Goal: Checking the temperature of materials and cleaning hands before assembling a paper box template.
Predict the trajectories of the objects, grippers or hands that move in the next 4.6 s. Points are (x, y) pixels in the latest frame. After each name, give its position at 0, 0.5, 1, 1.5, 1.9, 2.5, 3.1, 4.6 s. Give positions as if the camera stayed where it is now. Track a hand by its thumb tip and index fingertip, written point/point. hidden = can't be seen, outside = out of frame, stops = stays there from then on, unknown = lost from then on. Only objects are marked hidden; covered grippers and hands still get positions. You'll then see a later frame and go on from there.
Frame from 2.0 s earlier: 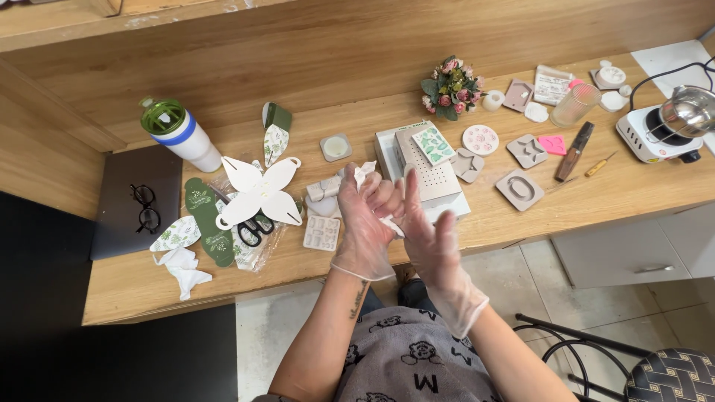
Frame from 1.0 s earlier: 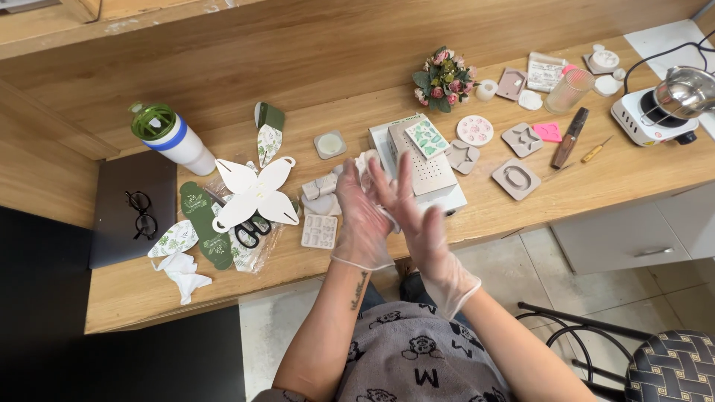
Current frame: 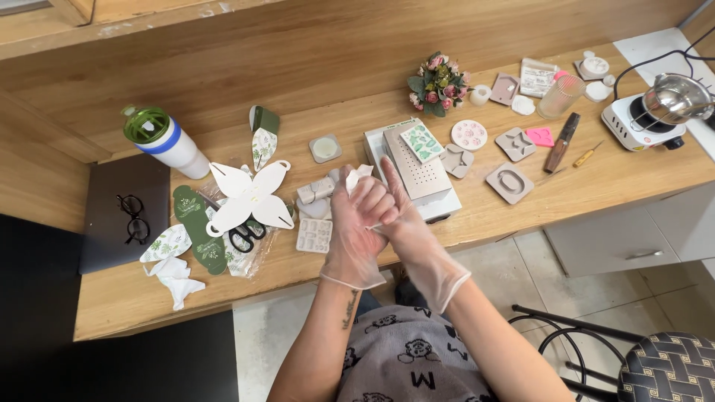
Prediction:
white wet wipe: (359, 179) (387, 186) (402, 177) (457, 160) (372, 190) (360, 223) (390, 186) (411, 131)
left hand: (341, 165)/(350, 202) (366, 180)/(390, 148) (407, 189)/(406, 182) (339, 169)/(353, 166) (337, 170)/(388, 166) (340, 169)/(394, 152) (380, 174)/(416, 162) (381, 178)/(402, 143)
right hand: (362, 223)/(385, 158) (410, 167)/(400, 116) (396, 181)/(402, 170) (449, 165)/(463, 156) (366, 209)/(371, 208) (355, 194)/(360, 162) (376, 186)/(387, 200) (405, 128)/(396, 147)

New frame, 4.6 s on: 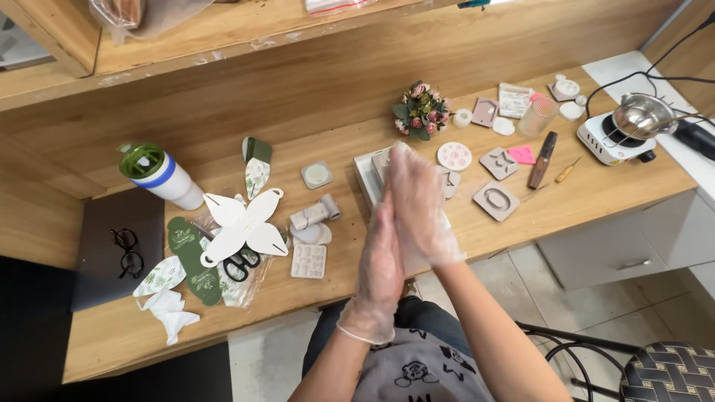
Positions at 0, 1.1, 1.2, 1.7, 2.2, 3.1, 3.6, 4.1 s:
white wet wipe: (400, 156) (377, 210) (376, 215) hidden hidden (381, 227) (367, 205) (381, 197)
left hand: (373, 203)/(392, 169) (343, 199)/(380, 164) (338, 196)/(372, 165) (352, 200)/(378, 174) (374, 202)/(385, 177) (355, 211)/(353, 198) (358, 203)/(352, 197) (373, 203)/(377, 206)
right hand: (394, 154)/(388, 171) (378, 193)/(386, 223) (352, 231)/(371, 256) (369, 209)/(382, 231) (378, 195)/(386, 200) (405, 206)/(417, 199) (397, 184)/(414, 160) (373, 193)/(421, 168)

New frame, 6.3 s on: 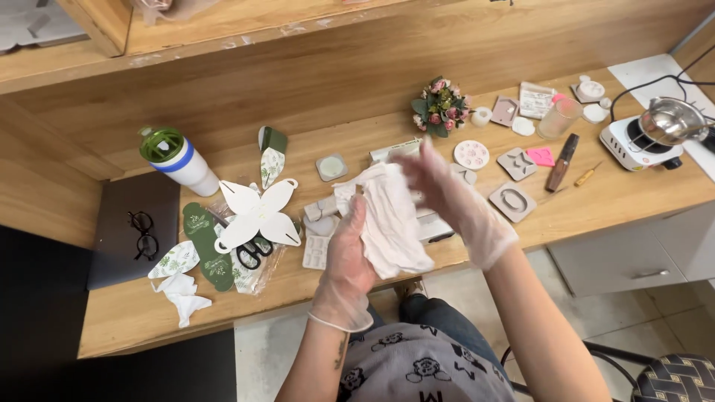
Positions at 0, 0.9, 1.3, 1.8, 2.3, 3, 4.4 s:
white wet wipe: (389, 218) (353, 228) (371, 255) (354, 239) (376, 246) (368, 237) (424, 238)
left hand: (358, 193)/(383, 187) (355, 187)/(379, 164) (361, 185)/(383, 161) (336, 204)/(352, 184) (321, 213)/(334, 191) (356, 185)/(367, 158) (403, 169)/(394, 133)
right hand: (422, 146)/(398, 155) (386, 252)/(370, 188) (374, 193)/(388, 152) (365, 254)/(355, 206) (389, 144)/(404, 114) (369, 145)/(390, 115) (434, 208)/(409, 196)

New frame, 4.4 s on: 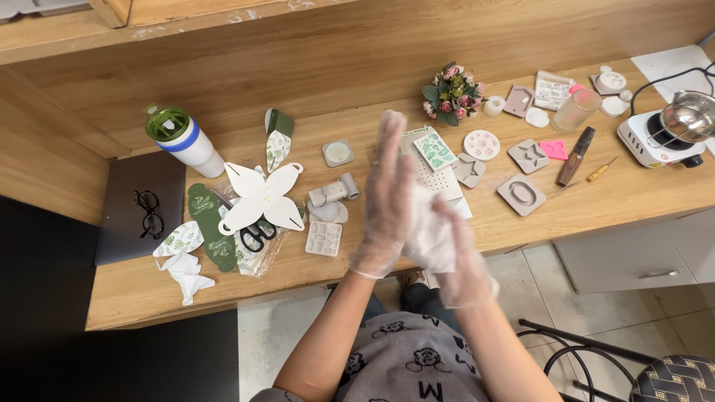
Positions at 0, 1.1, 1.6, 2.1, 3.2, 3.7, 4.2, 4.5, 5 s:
white wet wipe: (429, 229) (401, 184) (403, 191) (460, 206) (397, 207) (426, 165) (394, 234) (395, 267) (244, 257)
left hand: (410, 157)/(402, 120) (356, 185)/(396, 169) (431, 207)/(440, 171) (414, 237)/(430, 231) (349, 193)/(393, 180) (353, 184)/(375, 177) (368, 202)/(383, 203) (379, 251)/(375, 236) (218, 258)/(224, 244)
right hand: (440, 198)/(414, 186) (393, 204)/(355, 179) (402, 197)/(406, 185) (433, 150)/(412, 175) (407, 212)/(390, 145) (414, 190)/(383, 154) (429, 196)/(434, 159) (388, 250)/(390, 241) (381, 281)/(366, 265)

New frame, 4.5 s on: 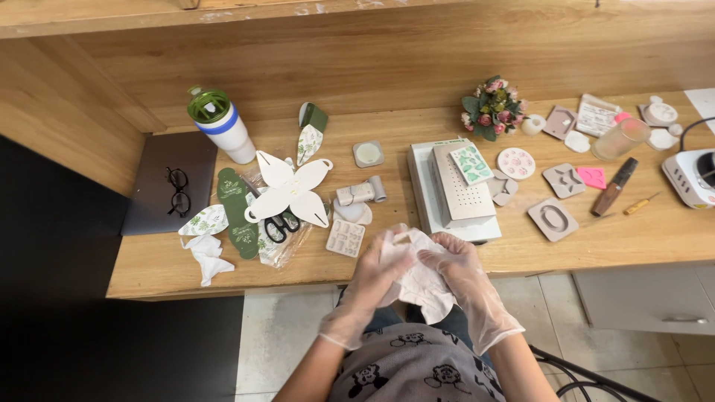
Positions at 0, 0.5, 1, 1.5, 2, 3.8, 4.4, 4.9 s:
white wet wipe: (420, 274) (270, 244) (200, 190) stops
left hand: (409, 256)/(405, 240) (245, 243)/(252, 229) (206, 238)/(172, 236) (309, 275)/(306, 265) (348, 268)/(349, 264) (368, 277)/(374, 283) stops
right hand: (416, 256)/(419, 247) (405, 287)/(391, 269) (446, 294)/(437, 276) (608, 173)/(615, 156) (611, 130)/(625, 117) (564, 166)/(553, 162) (515, 196)/(497, 196) (599, 187)/(552, 159)

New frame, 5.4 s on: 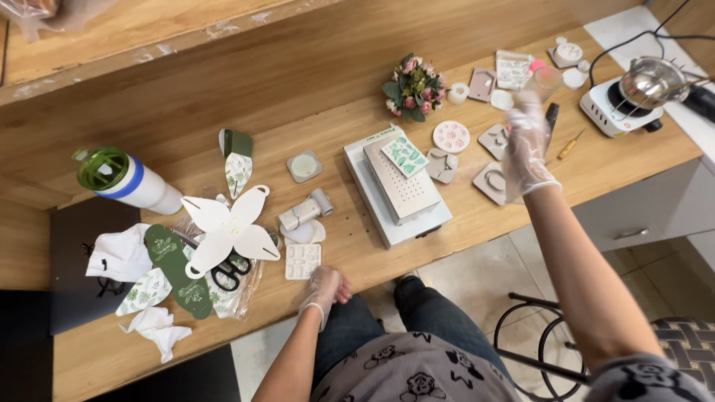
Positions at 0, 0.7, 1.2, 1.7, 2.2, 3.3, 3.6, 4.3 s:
small gray folding handheld device: (305, 210) (316, 204) (312, 204) (391, 201) (410, 197) (403, 193) stops
left hand: (341, 281)/(350, 285) (330, 223)/(323, 204) (331, 213)/(311, 187) (404, 221)/(404, 170) (418, 220)/(409, 173) (327, 194)/(323, 194) (280, 179)/(290, 182) (306, 173)/(317, 177)
right hand: (491, 124)/(483, 112) (462, 235)/(443, 228) (460, 253)/(443, 246) (456, 255)/(441, 246) (457, 251)/(442, 243) (456, 256)/(443, 250) (450, 264)/(437, 262) (443, 267)/(430, 269)

